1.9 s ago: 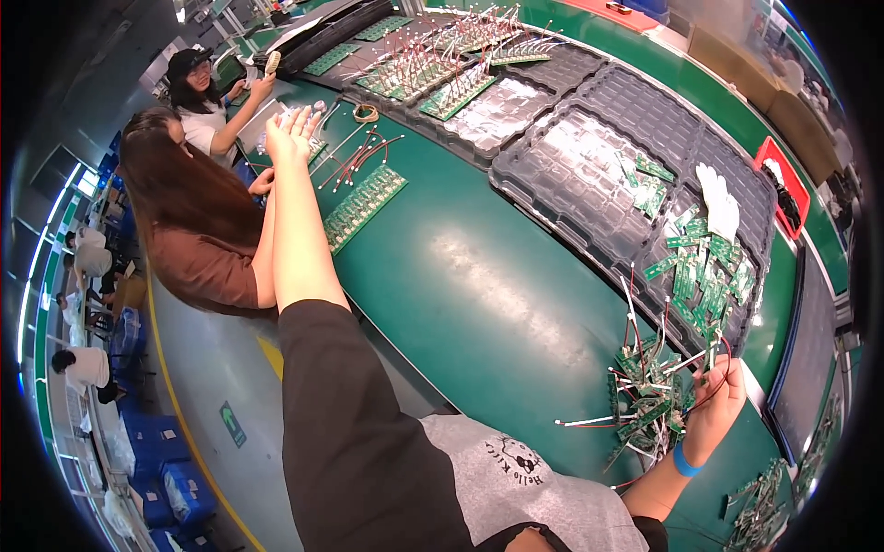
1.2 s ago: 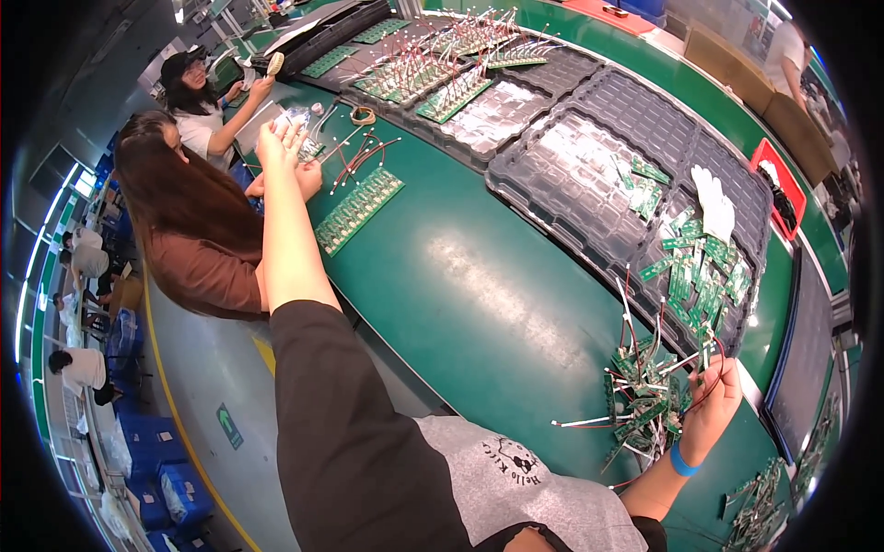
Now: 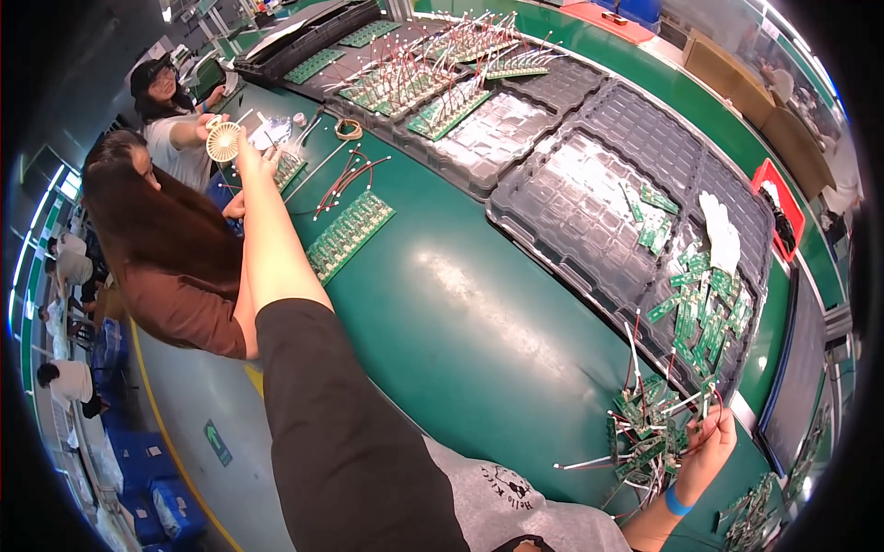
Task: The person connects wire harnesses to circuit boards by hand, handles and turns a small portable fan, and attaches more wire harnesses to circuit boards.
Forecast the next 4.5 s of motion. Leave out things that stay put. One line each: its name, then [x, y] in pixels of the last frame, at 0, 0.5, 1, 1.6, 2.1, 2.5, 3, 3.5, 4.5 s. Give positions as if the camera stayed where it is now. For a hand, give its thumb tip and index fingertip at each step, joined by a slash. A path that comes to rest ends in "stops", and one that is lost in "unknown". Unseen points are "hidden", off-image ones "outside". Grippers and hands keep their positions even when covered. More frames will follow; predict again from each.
cream portable fan: [224, 142] [241, 144] [229, 124] [687, 373] [762, 409] [770, 410] [751, 387] stops
left hand: [247, 124]/[257, 135] [234, 139]/[250, 147] [227, 131]/[227, 133] [518, 165]/[555, 153] [786, 350]/[779, 339] [763, 362]/[765, 330] [743, 373]/[742, 318] [748, 390]/[751, 330] [746, 393]/[751, 330]
right hand: [711, 415]/[707, 426] [714, 420]/[707, 432] [699, 420]/[693, 430] [715, 418]/[711, 398] [722, 467]/[729, 428] [723, 436]/[714, 421] [706, 431]/[697, 418] [712, 439]/[703, 425] [712, 440]/[699, 425]

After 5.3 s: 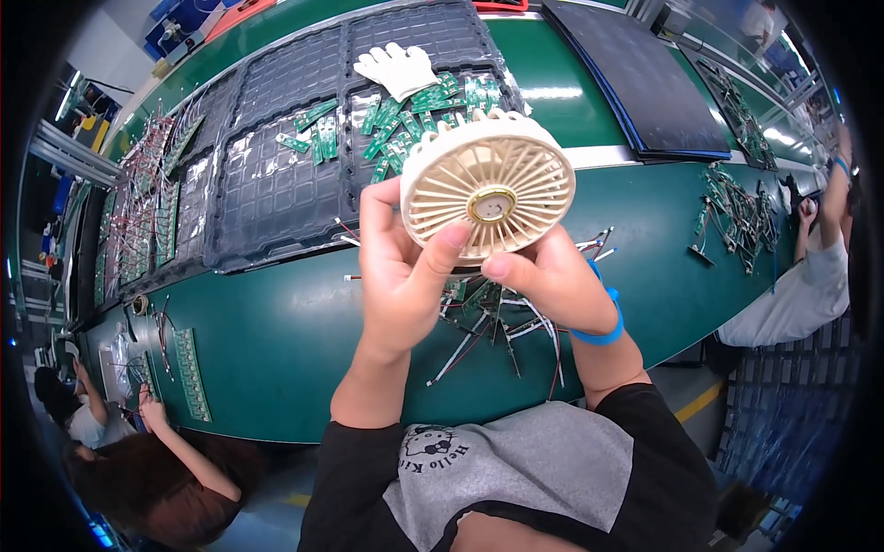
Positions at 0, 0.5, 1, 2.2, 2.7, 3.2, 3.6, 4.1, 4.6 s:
cream portable fan: [486, 196] [476, 216] [515, 186] [514, 192] [521, 208] [578, 157] [605, 168] stops
pair of green circuit boards joined by wires: hidden hidden hidden hidden hidden [471, 197] [469, 186] [485, 194] [492, 189]
left hand: [460, 231]/[420, 175] [456, 268]/[397, 214] [350, 171]/[355, 154] [472, 213]/[462, 155] [469, 205]/[457, 151] [453, 202]/[431, 140] [445, 201]/[427, 147] [453, 204]/[440, 146] [462, 209]/[447, 148]
right hand: [490, 261]/[467, 210] [504, 247]/[464, 204] [546, 225]/[501, 181] [548, 229]/[524, 183] [530, 252]/[514, 186] [590, 191]/[578, 156] [611, 184]/[605, 168] unknown

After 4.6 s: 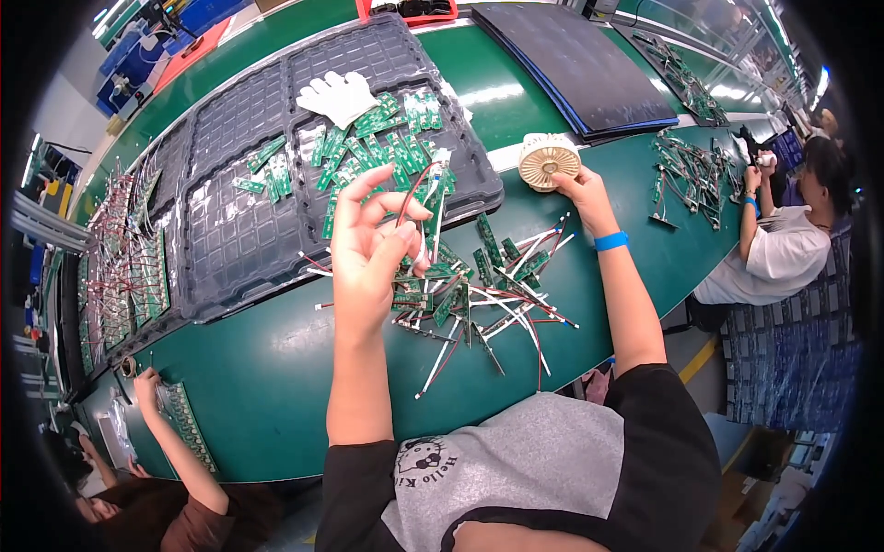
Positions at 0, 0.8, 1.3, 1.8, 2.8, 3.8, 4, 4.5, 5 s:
pair of green circuit boards joined by wires: [430, 200] [428, 208] [515, 302] [620, 241] [630, 232] stops
narrow green circuit board: hidden hidden hidden hidden hidden [253, 278] [279, 280] [351, 288] hidden
green circuit board with wire harness and ribbon cable: hidden hidden hidden hidden hidden [524, 265] [525, 262] [444, 309] hidden
left hand: [409, 224]/[386, 169] [419, 230]/[398, 170] [518, 275]/[524, 245] [461, 249]/[463, 216] [251, 194]/[243, 191] [238, 248]/[257, 231] [269, 250]/[281, 229] [338, 252]/[362, 227] [402, 262]/[397, 225]
right hand: [556, 175]/[552, 162] [557, 175]/[555, 161] [551, 278]/[552, 235] [648, 227]/[644, 229] [537, 242]/[530, 238] [565, 236]/[563, 244] [534, 217]/[536, 230] [431, 260]/[415, 255] [413, 260]/[406, 254]

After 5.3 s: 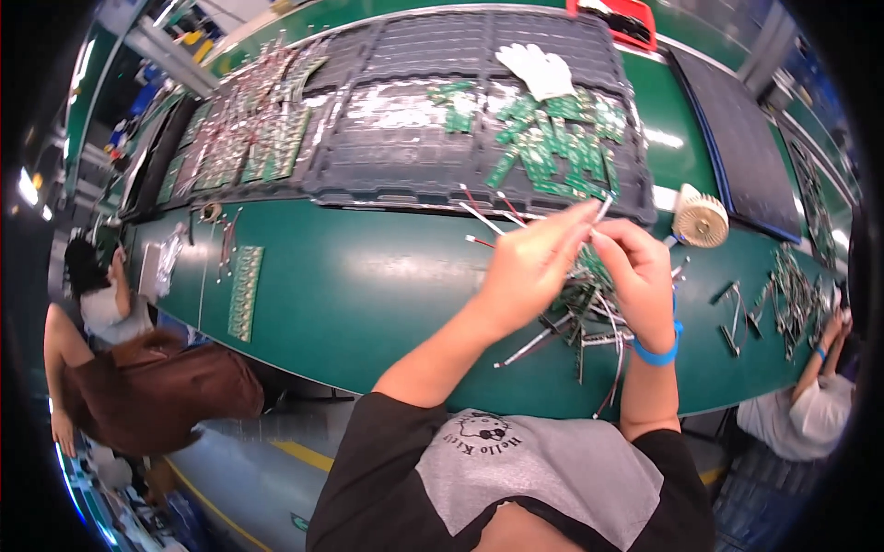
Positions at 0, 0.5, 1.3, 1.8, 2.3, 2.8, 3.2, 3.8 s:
narrow green circuit board: hidden hidden hidden [579, 220] [553, 196] [544, 213] [535, 223] [544, 227]
green circuit board with wire harness and ribbon cable: hidden hidden hidden hidden [611, 271] [601, 270] [589, 285] [587, 294]
left hand: [582, 232]/[587, 202] [588, 243]/[591, 204] [581, 244]/[589, 193] [573, 237]/[581, 202] [554, 210]/[566, 202] [549, 218]/[554, 196] [540, 222]/[538, 202] [528, 215]/[542, 205]
right hand: [598, 239]/[590, 237] [602, 236]/[597, 244] [606, 218]/[599, 234] [594, 224]/[587, 240] [613, 238]/[619, 258] [605, 224]/[595, 225] [626, 213]/[612, 209] [595, 250]/[585, 257]

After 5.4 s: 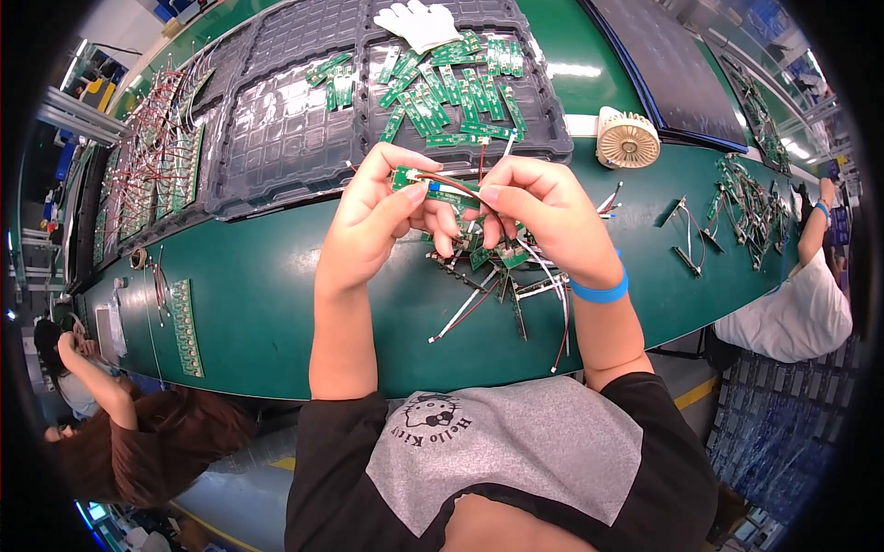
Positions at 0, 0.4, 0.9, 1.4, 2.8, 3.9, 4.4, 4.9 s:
narrow green circuit board: [430, 188] [430, 189] [430, 190] [560, 205] hidden hidden hidden hidden
green circuit board with wire harness and ribbon cable: [510, 251] [510, 251] [509, 250] [607, 268] hidden hidden hidden hidden
narrow green circuit board: hidden hidden hidden hidden [312, 91] [434, 207] [458, 197] [486, 189]
green circuit board with wire harness and ribbon cable: hidden hidden hidden hidden [532, 260] [487, 243] [489, 245] hidden
right hand: [490, 193]/[483, 204] [492, 188]/[487, 206] [484, 194]/[480, 208] [608, 214]/[602, 224] [588, 244]/[595, 247] [485, 211]/[481, 203] [491, 207]/[504, 208] [495, 208]/[508, 210]

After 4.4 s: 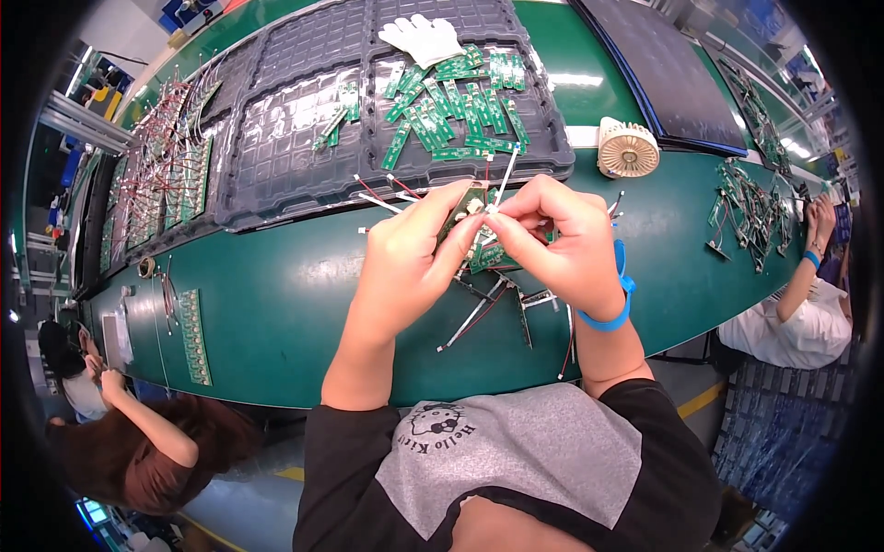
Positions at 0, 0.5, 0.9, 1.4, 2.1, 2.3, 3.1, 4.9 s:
narrow green circuit board: [464, 208] [491, 201] [454, 206] [440, 190] [422, 197] [420, 200] [438, 201] hidden
green circuit board with wire harness and ribbon cable: [495, 254] hidden hidden hidden [536, 243] [529, 250] [534, 268] [538, 266]
left hand: [471, 223]/[469, 191] [475, 237]/[487, 186] [448, 230]/[465, 178] [438, 211]/[444, 190] [428, 206]/[420, 176] [415, 200]/[396, 180] [415, 196]/[426, 177] unknown
right hand: [495, 218]/[508, 219] [499, 219]/[512, 220] [477, 224]/[491, 227] [474, 213]/[473, 203] [513, 180]/[502, 181] [503, 195]/[491, 199] [503, 217]/[500, 235] [511, 209]/[509, 232]

